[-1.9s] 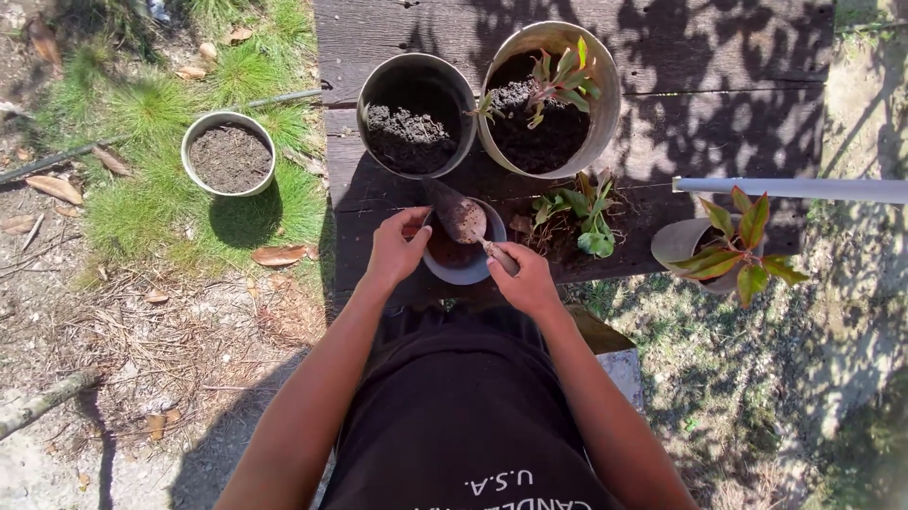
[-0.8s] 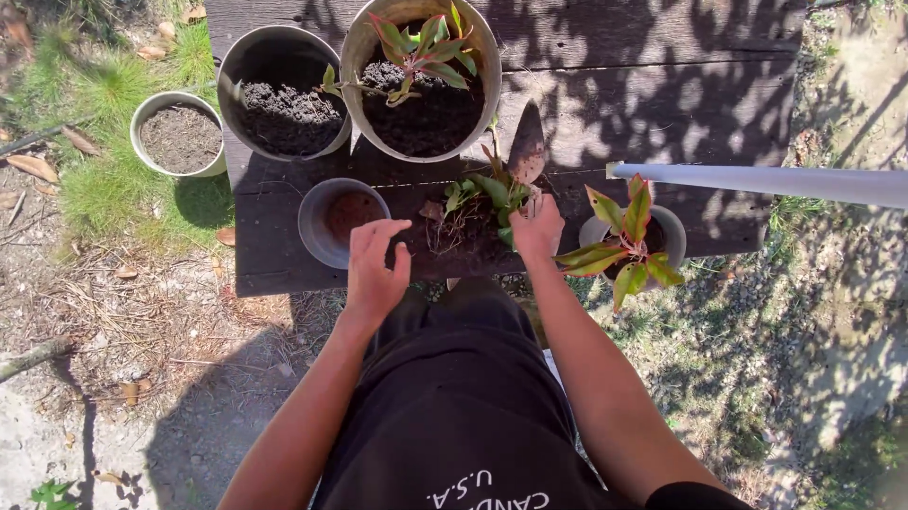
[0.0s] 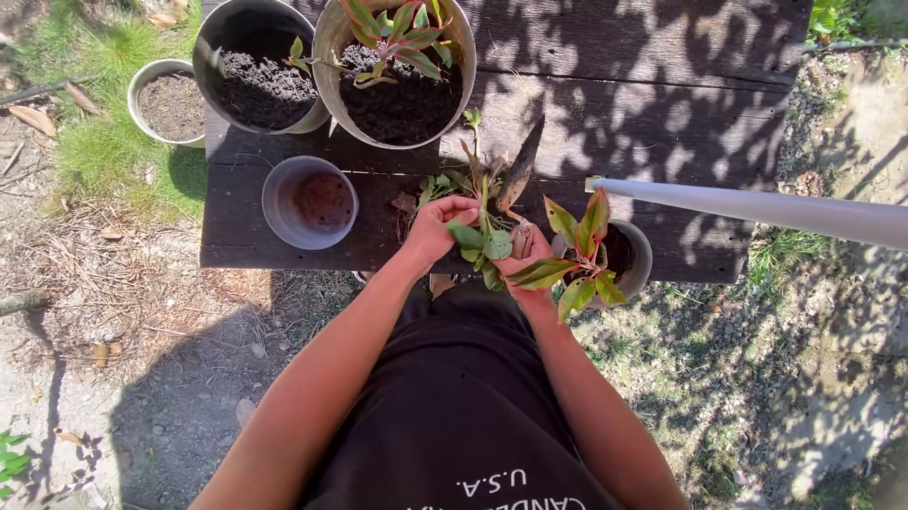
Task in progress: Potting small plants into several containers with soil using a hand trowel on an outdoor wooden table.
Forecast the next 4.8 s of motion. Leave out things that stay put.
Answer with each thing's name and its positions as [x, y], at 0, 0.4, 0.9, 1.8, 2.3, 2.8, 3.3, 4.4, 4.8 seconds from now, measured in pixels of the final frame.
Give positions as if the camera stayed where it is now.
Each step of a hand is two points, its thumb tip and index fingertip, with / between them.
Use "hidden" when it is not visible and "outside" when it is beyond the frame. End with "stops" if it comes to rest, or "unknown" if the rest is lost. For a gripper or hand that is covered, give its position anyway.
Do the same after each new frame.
metal hand trowel: [518, 177] [549, 163] [550, 166] [532, 167] [541, 167] [483, 151] [510, 151] [528, 139] [528, 145]
bare-root seedling with red-edged leaves: [480, 191] [480, 182] [484, 188] [409, 203] [325, 191] [284, 221] [259, 224] stops
large bright green leafy cutting: [485, 248] [505, 211] [508, 209] [488, 196] [504, 106] stops
small green leafy cutting: [437, 187] [437, 187] [437, 187] [437, 187] [437, 187] [437, 187] [438, 190] [446, 168] [446, 168]
thin stem with roots and small bud: [475, 144] [475, 144] [475, 144] [475, 144] [475, 144] [475, 144] [488, 160] [489, 186] [493, 158]
left hand: [475, 210]/[482, 206] [455, 212]/[460, 204] [485, 213]/[487, 202] [403, 211]/[403, 198] [343, 197]/[340, 187] [306, 220]/[299, 215] [286, 225]/[279, 217] [286, 226]/[279, 220] [284, 230]/[271, 217]
right hand: [488, 245]/[510, 237] [514, 208]/[532, 211] [521, 208]/[531, 209] [512, 196]/[507, 200] [502, 195]/[518, 196] [448, 200]/[471, 199] [476, 200]/[496, 201] [502, 191]/[523, 185] [504, 188]/[517, 186]

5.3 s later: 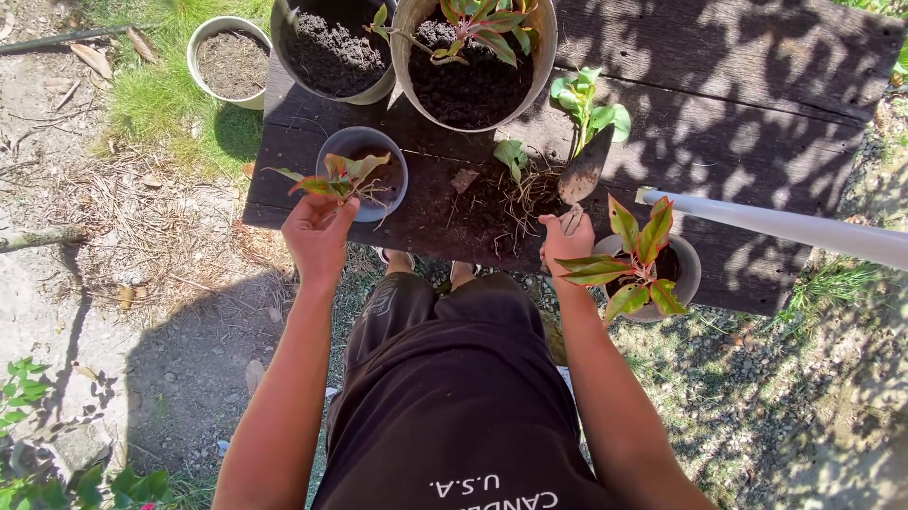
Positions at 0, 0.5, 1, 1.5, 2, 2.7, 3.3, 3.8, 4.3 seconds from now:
metal hand trowel: [580, 178] [545, 183] [557, 184] [640, 161] [637, 137] [559, 133] [598, 147] [622, 131] [635, 142]
bare-root seedling with red-edged leaves: [342, 181] [336, 186] [306, 174] [312, 171] [335, 174] [352, 165] [351, 159] [335, 172] [328, 173]
small green leafy cutting: [511, 157] [511, 157] [511, 157] [511, 157] [511, 157] [524, 151] [555, 172] [543, 130] [543, 130]
left hand: [350, 202]/[339, 194] [348, 199]/[338, 190] [325, 177]/[314, 166] [326, 173]/[319, 162] [346, 180]/[343, 166] [367, 175]/[364, 159] [372, 172]/[367, 159] [357, 181]/[351, 168] [347, 180]/[342, 167]
right hand: [551, 213]/[560, 220] [536, 219]/[540, 224] [537, 221]/[545, 227] [578, 182]/[600, 188] [581, 169]/[602, 172] [523, 175]/[550, 168] [536, 192]/[555, 181] [574, 167]/[596, 163] [576, 165]/[598, 166]

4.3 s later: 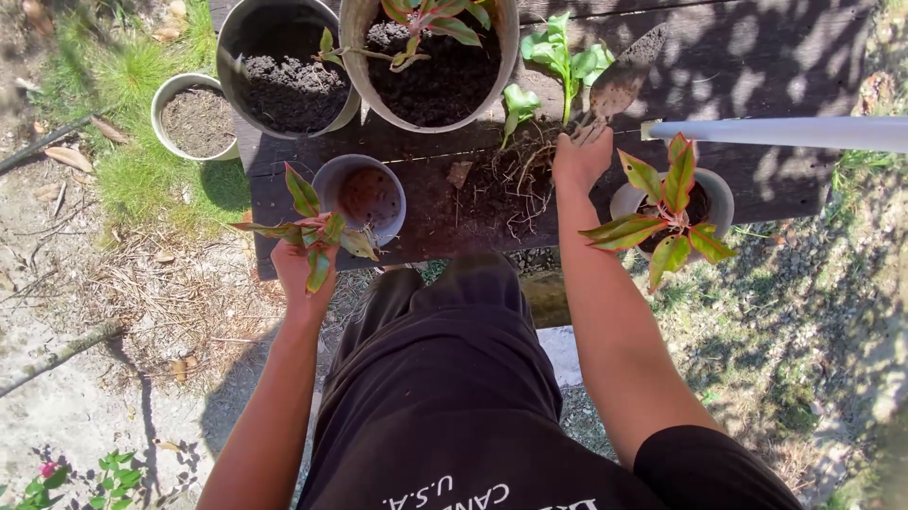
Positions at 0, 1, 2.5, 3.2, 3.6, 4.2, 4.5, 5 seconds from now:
metal hand trowel: [616, 91] [578, 145] [751, 267] [688, 233] [660, 228] [688, 236] [641, 214] [632, 203]
bare-root seedling with red-edged leaves: [318, 231] [380, 191] [489, 210] [481, 203] [488, 220] [534, 249] [555, 264] [574, 262]
thin stem with roots and small bud: [546, 147] [545, 177] stops
gray pot with red-edged plant: [674, 213] [674, 213] [674, 213] [631, 200] [611, 180] [626, 200] stops
left hand: [339, 230]/[329, 219] [399, 200]/[394, 185] [494, 220]/[499, 210] [481, 212]/[488, 202] [485, 235]/[486, 220] [522, 245]/[530, 234] [545, 253]/[554, 244] [561, 253]/[569, 241]
right hand: [562, 133]/[585, 128] [525, 197]/[548, 196] [693, 258]/[687, 274] [632, 231]/[643, 241] [599, 211]/[608, 221] [678, 279]/[692, 270] [654, 262]/[654, 253] [649, 261]/[655, 240]

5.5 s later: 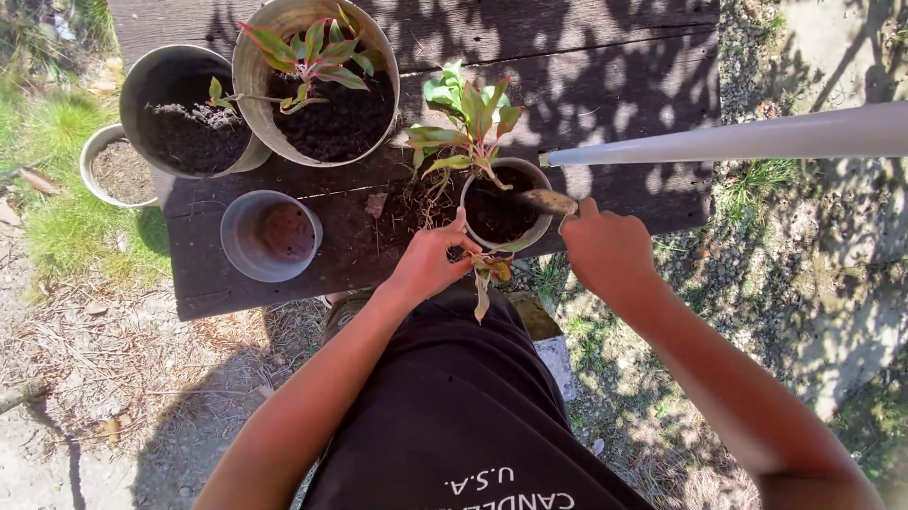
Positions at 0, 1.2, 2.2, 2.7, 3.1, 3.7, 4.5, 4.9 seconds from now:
metal hand trowel: [546, 201] [529, 200] [513, 216] [514, 216] [519, 219] [532, 218] [311, 217] [450, 214]
bare-root seedling with red-edged leaves: [487, 269] [451, 208] [440, 202] [433, 206] [413, 208] [375, 209] [172, 250] [286, 213]
left hand: [470, 264]/[475, 251] [458, 231]/[463, 215] [450, 225]/[455, 210] [442, 229]/[446, 219] [421, 232]/[428, 218] [385, 232]/[385, 222] [201, 259]/[193, 248] [302, 235]/[302, 220]
right hand: [581, 249]/[579, 243] [571, 240]/[567, 235] [532, 234]/[536, 236] [538, 228]/[540, 227] [544, 225]/[548, 232] [571, 233]/[570, 241] [345, 253]/[352, 244] [486, 241]/[491, 232]

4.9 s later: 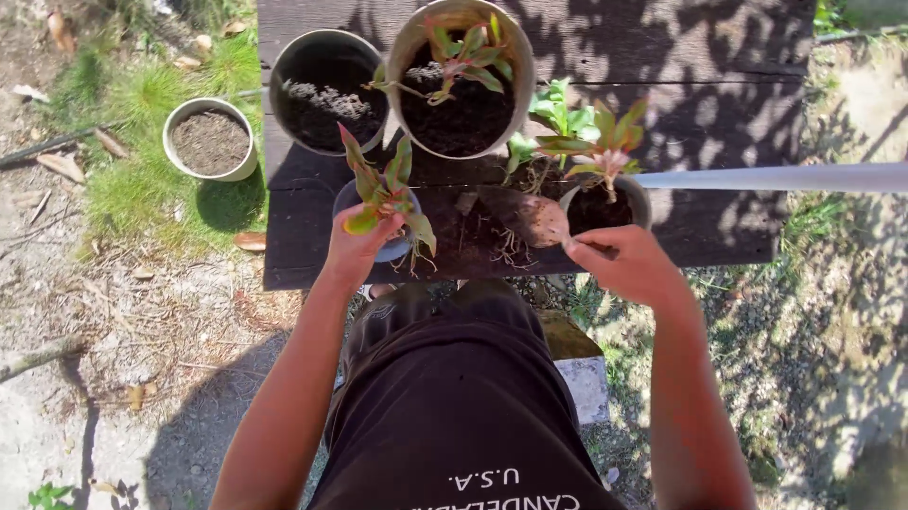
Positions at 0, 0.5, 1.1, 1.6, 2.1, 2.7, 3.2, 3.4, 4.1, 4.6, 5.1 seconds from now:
metal hand trowel: [539, 221] [611, 225] [605, 242] [596, 245] [592, 244] [593, 243] [621, 243] [633, 242] [492, 219] [420, 198] [648, 252]
bare-root seedling with red-edged leaves: [383, 195] [516, 216] [533, 205] [536, 207] [536, 207] [531, 205] [513, 193] [507, 188] [323, 188] [232, 204] [463, 192]
left hand: [395, 218]/[395, 205] [525, 241]/[527, 231] [540, 230]/[540, 229] [543, 233]/[539, 234] [544, 233]/[542, 232] [539, 231]/[541, 227] [518, 220]/[519, 220] [511, 215]/[515, 211] [350, 212]/[347, 203] [261, 220]/[259, 223] [464, 215]/[466, 216]
right hand: [574, 251]/[573, 245] [642, 254]/[641, 243] [625, 246]/[635, 247] [611, 258]/[618, 266] [606, 258]/[612, 267] [616, 252]/[613, 257] [654, 256]/[647, 259] [666, 257]/[658, 260] [522, 231]/[523, 232] [448, 234]/[457, 221] [661, 278]/[662, 275]

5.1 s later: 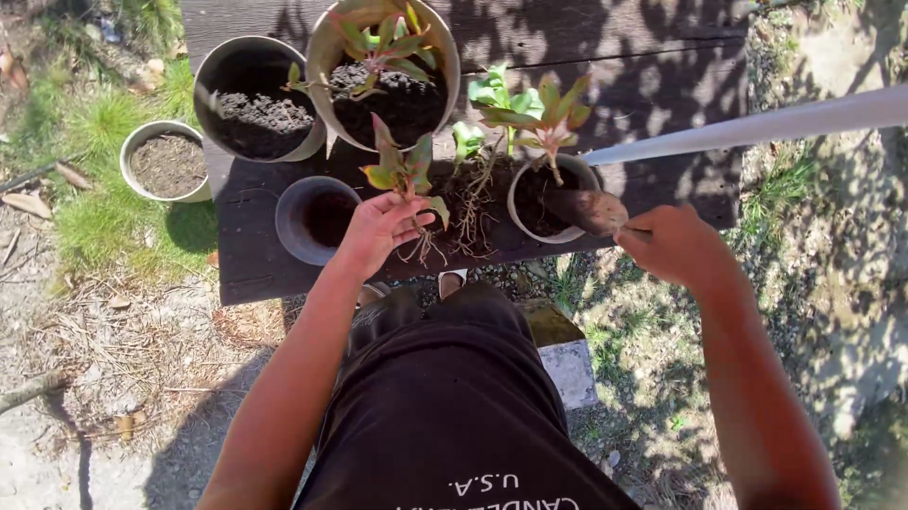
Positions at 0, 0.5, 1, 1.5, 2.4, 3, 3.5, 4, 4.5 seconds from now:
metal hand trowel: [597, 213] [548, 198] [556, 192] [541, 200] [546, 206] [548, 209] [546, 206] [555, 209] [548, 195]
bare-root seedling with red-edged leaves: [403, 178] [478, 160] [482, 166] [484, 169] [488, 169] [479, 171] [476, 169] [471, 168] [476, 175]
left hand: [408, 202]/[411, 203] [487, 194]/[489, 196] [488, 196]/[490, 198] [491, 196]/[489, 199] [495, 200]/[493, 203] [480, 202]/[476, 208] [478, 201]/[474, 208] [475, 201]/[471, 208] [485, 208]/[483, 212]
right hand: [612, 236]/[615, 233] [571, 237]/[572, 232] [596, 232]/[591, 222] [567, 227]/[569, 224] [565, 223]/[577, 235] [573, 222]/[573, 222] [571, 219]/[572, 224] [586, 218]/[582, 215] [566, 223]/[578, 222]

